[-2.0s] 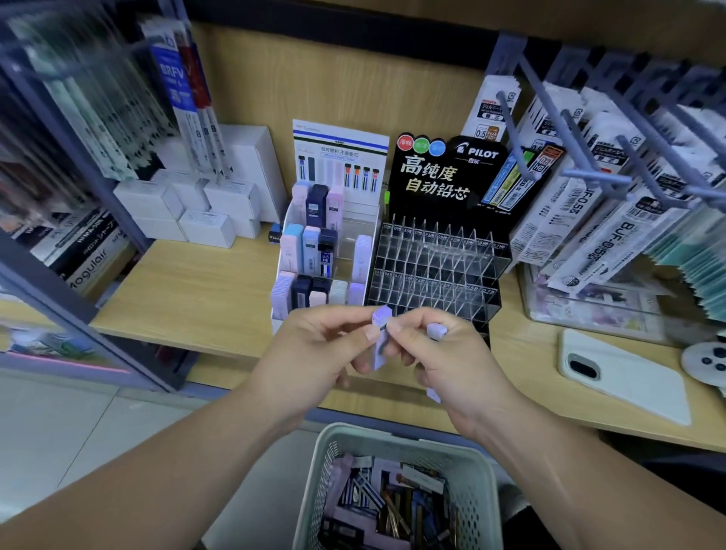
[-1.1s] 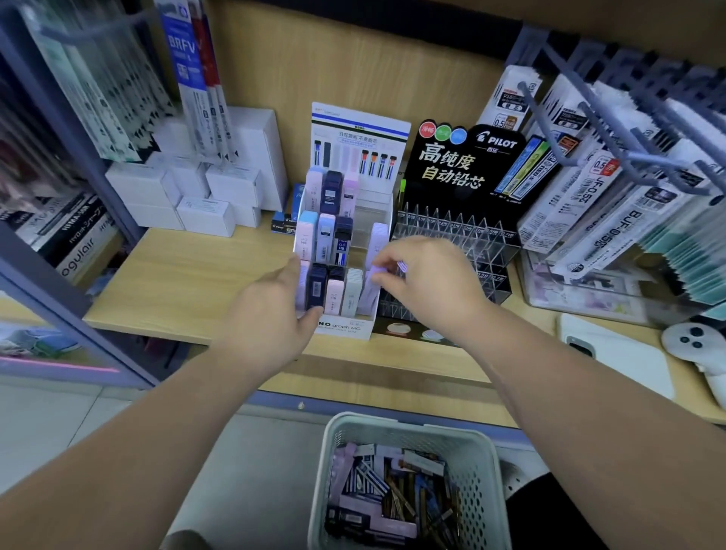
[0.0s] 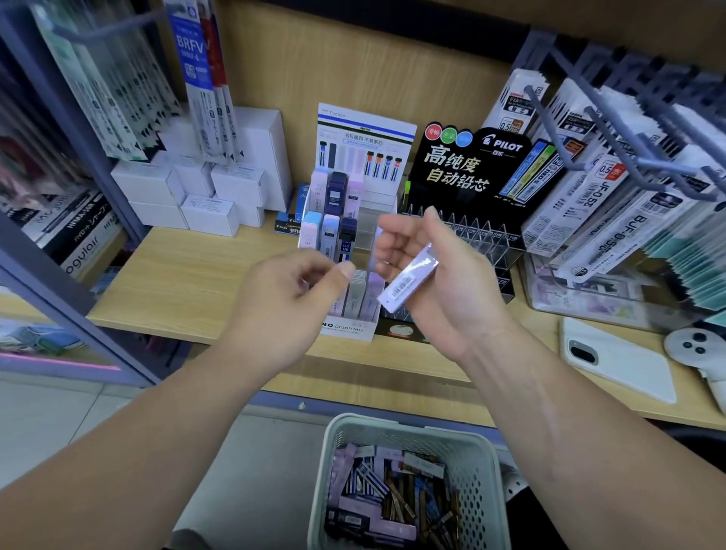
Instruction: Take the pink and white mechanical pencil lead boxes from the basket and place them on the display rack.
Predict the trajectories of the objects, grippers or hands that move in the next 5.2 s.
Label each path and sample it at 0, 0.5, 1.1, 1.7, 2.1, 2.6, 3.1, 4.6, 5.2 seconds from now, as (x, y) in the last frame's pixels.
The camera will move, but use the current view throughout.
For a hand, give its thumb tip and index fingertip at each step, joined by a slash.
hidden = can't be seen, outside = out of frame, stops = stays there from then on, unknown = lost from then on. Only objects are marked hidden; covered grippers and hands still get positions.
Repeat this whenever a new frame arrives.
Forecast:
lavender pencil lead case: (407, 280) (366, 265) (386, 273) (393, 231) (382, 248) (381, 249) (381, 249) hidden hidden
pale green plastic basket: (408, 492) (408, 492) (408, 492) (408, 492) (408, 492) (408, 492) (408, 492) (395, 449) (404, 459)
bunch of pencil lead cases: hidden hidden hidden hidden hidden hidden (420, 465) (382, 478) (380, 496)
left hand: (345, 261)/(344, 277) (341, 282)/(352, 283) (335, 295)/(304, 244) (326, 292)/(296, 233) (326, 292)/(295, 234) (321, 310)/(300, 242) (312, 403)/(293, 417) (314, 453)/(321, 449) (326, 453)/(328, 451)
right hand: (419, 217)/(375, 230) (400, 235)/(401, 252) (406, 263)/(402, 248) (409, 221)/(404, 208) (395, 237)/(386, 227) (395, 279)/(394, 264) (432, 478)/(429, 471) (380, 501)/(390, 489) (377, 520)/(388, 505)

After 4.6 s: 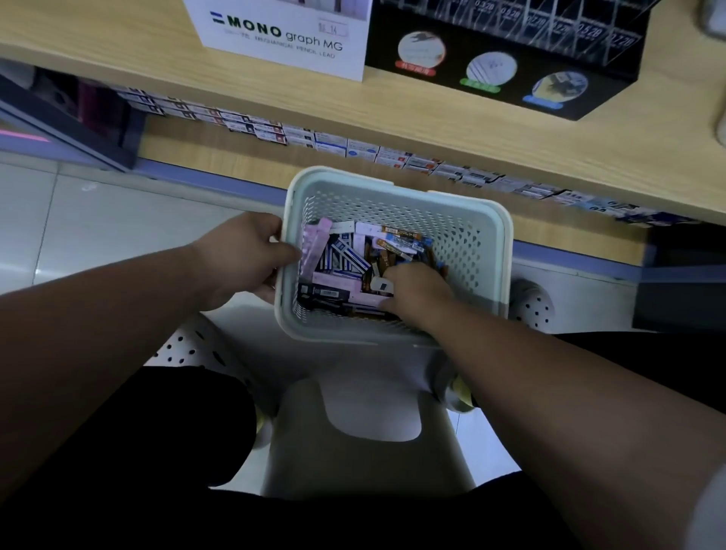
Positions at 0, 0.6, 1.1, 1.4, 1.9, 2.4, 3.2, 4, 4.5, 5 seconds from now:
pale green plastic basket: (394, 259) (404, 272) (421, 271) (408, 276) (382, 270) (380, 264) (382, 267) (382, 269) (381, 270) (388, 287)
bunch of pencil lead cases: (383, 285) (377, 302) (375, 267) (375, 271) (366, 259) (352, 250) (337, 251) (328, 259) (333, 253) (345, 232)
left hand: (292, 255)/(303, 251) (305, 256)/(310, 254) (325, 268)/(327, 268) (309, 277)/(318, 277) (290, 264)/(293, 267) (292, 262)/(295, 264) (293, 263)/(295, 262) (290, 266)/(295, 264) (290, 266)/(296, 264) (308, 206)/(318, 210)
right hand: (378, 305)/(391, 296) (373, 322)/(385, 311) (367, 275)/(376, 233) (366, 282)/(373, 249) (346, 268)/(371, 253) (325, 261)/(349, 259) (311, 269)/(325, 254) (300, 256)/(316, 262) (306, 256)/(308, 255) (303, 235)/(296, 231)

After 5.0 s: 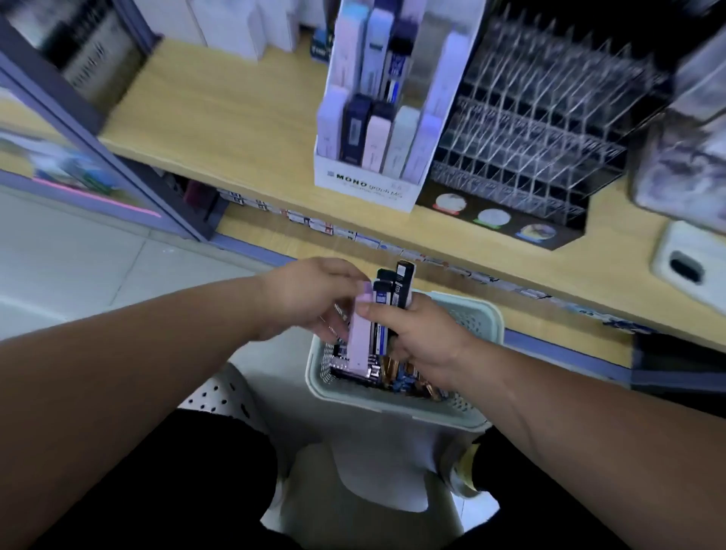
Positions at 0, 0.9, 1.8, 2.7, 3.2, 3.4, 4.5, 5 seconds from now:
bunch of pencil lead cases: (388, 308) (539, 209) (573, 184) (550, 183) (556, 180) (545, 179) (537, 179) (552, 171)
pink pencil lead case: hidden (531, 167) outside (453, 12) (455, 32) (459, 23) outside (466, 14)
pink pencil lead case: (360, 335) (513, 248) (534, 177) (522, 175) (528, 171) (514, 175) (497, 178) (513, 166)
blue-striped black pencil lead case: (380, 316) (519, 230) (548, 194) (529, 192) (534, 188) (522, 187) (511, 188) (524, 181)
blue-striped black pencil lead case: (402, 287) (573, 180) (601, 161) (579, 162) (583, 160) (571, 159) (561, 157) (576, 151)
left hand: (364, 288)/(368, 292) (484, 176)/(463, 186) outside (430, 13)/(438, 3) (435, 23)/(432, 33) (463, 27)/(459, 31) outside (435, 27)/(443, 34)
right hand: (358, 307)/(353, 304) (477, 206)/(466, 211) (516, 162)/(519, 162) (494, 171)/(506, 166) (496, 167)/(504, 156) (489, 167)/(484, 161) (480, 168)/(480, 161) (487, 165)/(500, 155)

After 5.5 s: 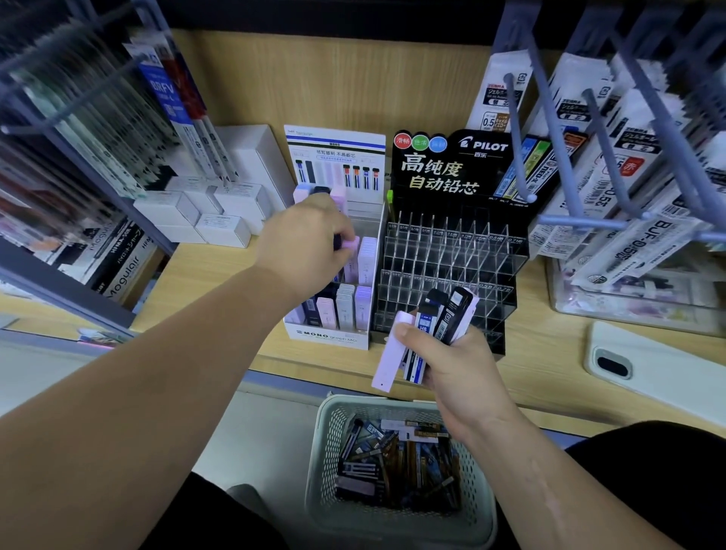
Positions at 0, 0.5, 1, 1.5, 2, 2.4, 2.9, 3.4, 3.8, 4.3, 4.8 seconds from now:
bunch of pencil lead cases: (440, 330) (422, 340) (417, 345) (428, 333) (431, 332) (426, 334) (409, 357) (414, 343) (416, 337) (414, 341) (415, 335)
pink pencil lead case: (392, 352) (377, 369) (376, 380) (335, 245) (343, 254) (349, 262) stops
blue-striped black pencil lead case: (422, 340) (403, 356) (399, 363) (411, 347) (413, 346) (408, 351) (390, 374) (333, 252) (351, 196) (356, 216) (357, 213)
blue-striped black pencil lead case: (453, 315) (431, 326) (423, 331) (439, 318) (441, 317) (434, 319) (410, 343) (420, 330) (420, 325) (420, 328) (422, 322)
left hand: (352, 242)/(350, 241) (380, 348)/(383, 340) (361, 351)/(371, 340) (323, 237)/(330, 228) (343, 245)/(345, 245) (380, 287)/(372, 288) (381, 349)/(374, 351) (320, 236)/(320, 221) (345, 181)/(349, 172) (352, 198)/(353, 192) (363, 198)/(352, 202)
right hand: (395, 330)/(396, 326) (379, 346)/(378, 340) (371, 359)/(368, 342) (384, 337)/(390, 325) (387, 333)/(396, 329) (382, 338)/(387, 329) (364, 373)/(365, 365) (370, 334)/(378, 354) (373, 334)/(376, 350) (373, 345)/(376, 340) (373, 339)/(379, 342)

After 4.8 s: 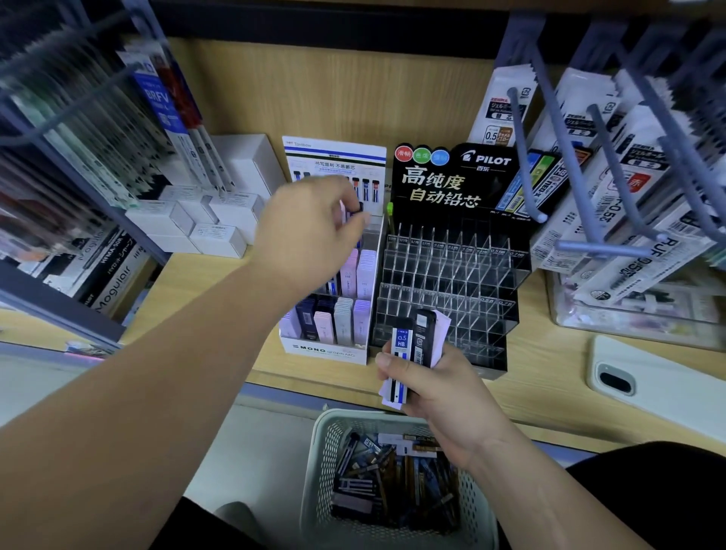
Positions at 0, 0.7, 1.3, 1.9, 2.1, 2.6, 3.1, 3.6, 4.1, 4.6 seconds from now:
bunch of pencil lead cases: (416, 353) (423, 362) (425, 357) (422, 356) (422, 355) (422, 354) (401, 390) (409, 381) (425, 363) (430, 360)
blue-striped black pencil lead case: (400, 362) (365, 308) (354, 218) (357, 223) (357, 224) (355, 229) (352, 235) stops
lavender pencil lead case: hidden (401, 379) (405, 370) (403, 369) (403, 368) (403, 370) (386, 420) (388, 409) (353, 331) (351, 318)
blue-striped black pencil lead case: (423, 339) (429, 348) (430, 343) (428, 342) (427, 342) (426, 340) (399, 376) (409, 366) (426, 355) (430, 353)
left hand: (362, 211)/(351, 215) (343, 280)/(348, 263) (344, 198)/(351, 188) (356, 200)/(361, 193) (354, 204)/(359, 198) (341, 247)/(356, 241) (396, 355)/(406, 343) (386, 364)/(386, 375) (331, 304)/(338, 300) (339, 294)/(346, 289)
right hand: (373, 357)/(379, 359) (378, 363)/(383, 367) (382, 357)/(390, 360) (380, 357)/(385, 356) (380, 357)/(387, 356) (379, 359)/(386, 358) (355, 407)/(366, 402) (366, 396)/(365, 393) (384, 365)/(384, 372) (388, 366)/(393, 372)

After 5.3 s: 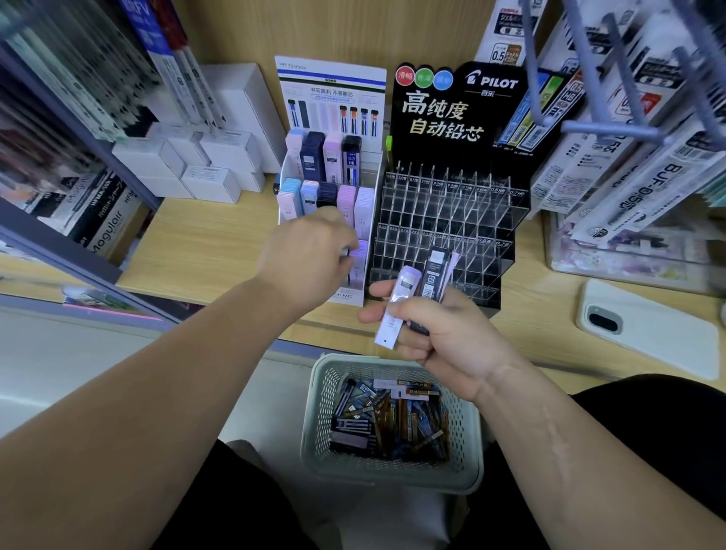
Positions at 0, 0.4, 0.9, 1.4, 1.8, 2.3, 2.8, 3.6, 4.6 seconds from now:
bunch of pencil lead cases: (429, 293) (409, 306) (433, 294) (437, 287) (438, 287) (430, 284) (405, 286) (432, 275) (430, 266)
lavender pencil lead case: (397, 307) (381, 335) (390, 308) (348, 261) (352, 263) stops
blue-striped black pencil lead case: (431, 286) (407, 300) (429, 295) (432, 288) (433, 287) (423, 285) (386, 282) (358, 210) (350, 167)
left hand: (350, 255)/(351, 249) (382, 298)/(389, 297) (367, 290)/(377, 272) (339, 247)/(340, 238) (350, 247)/(350, 241) (355, 265)/(349, 251) (375, 255)/(370, 263) (340, 188)/(344, 166) (353, 146)/(351, 131)
right hand: (391, 311)/(373, 297) (369, 333)/(359, 329) (389, 300)/(383, 313) (391, 293)/(403, 311) (391, 289)/(405, 311) (385, 288)/(407, 310) (376, 301)/(374, 312) (412, 269)/(393, 282) (409, 273)/(392, 283)

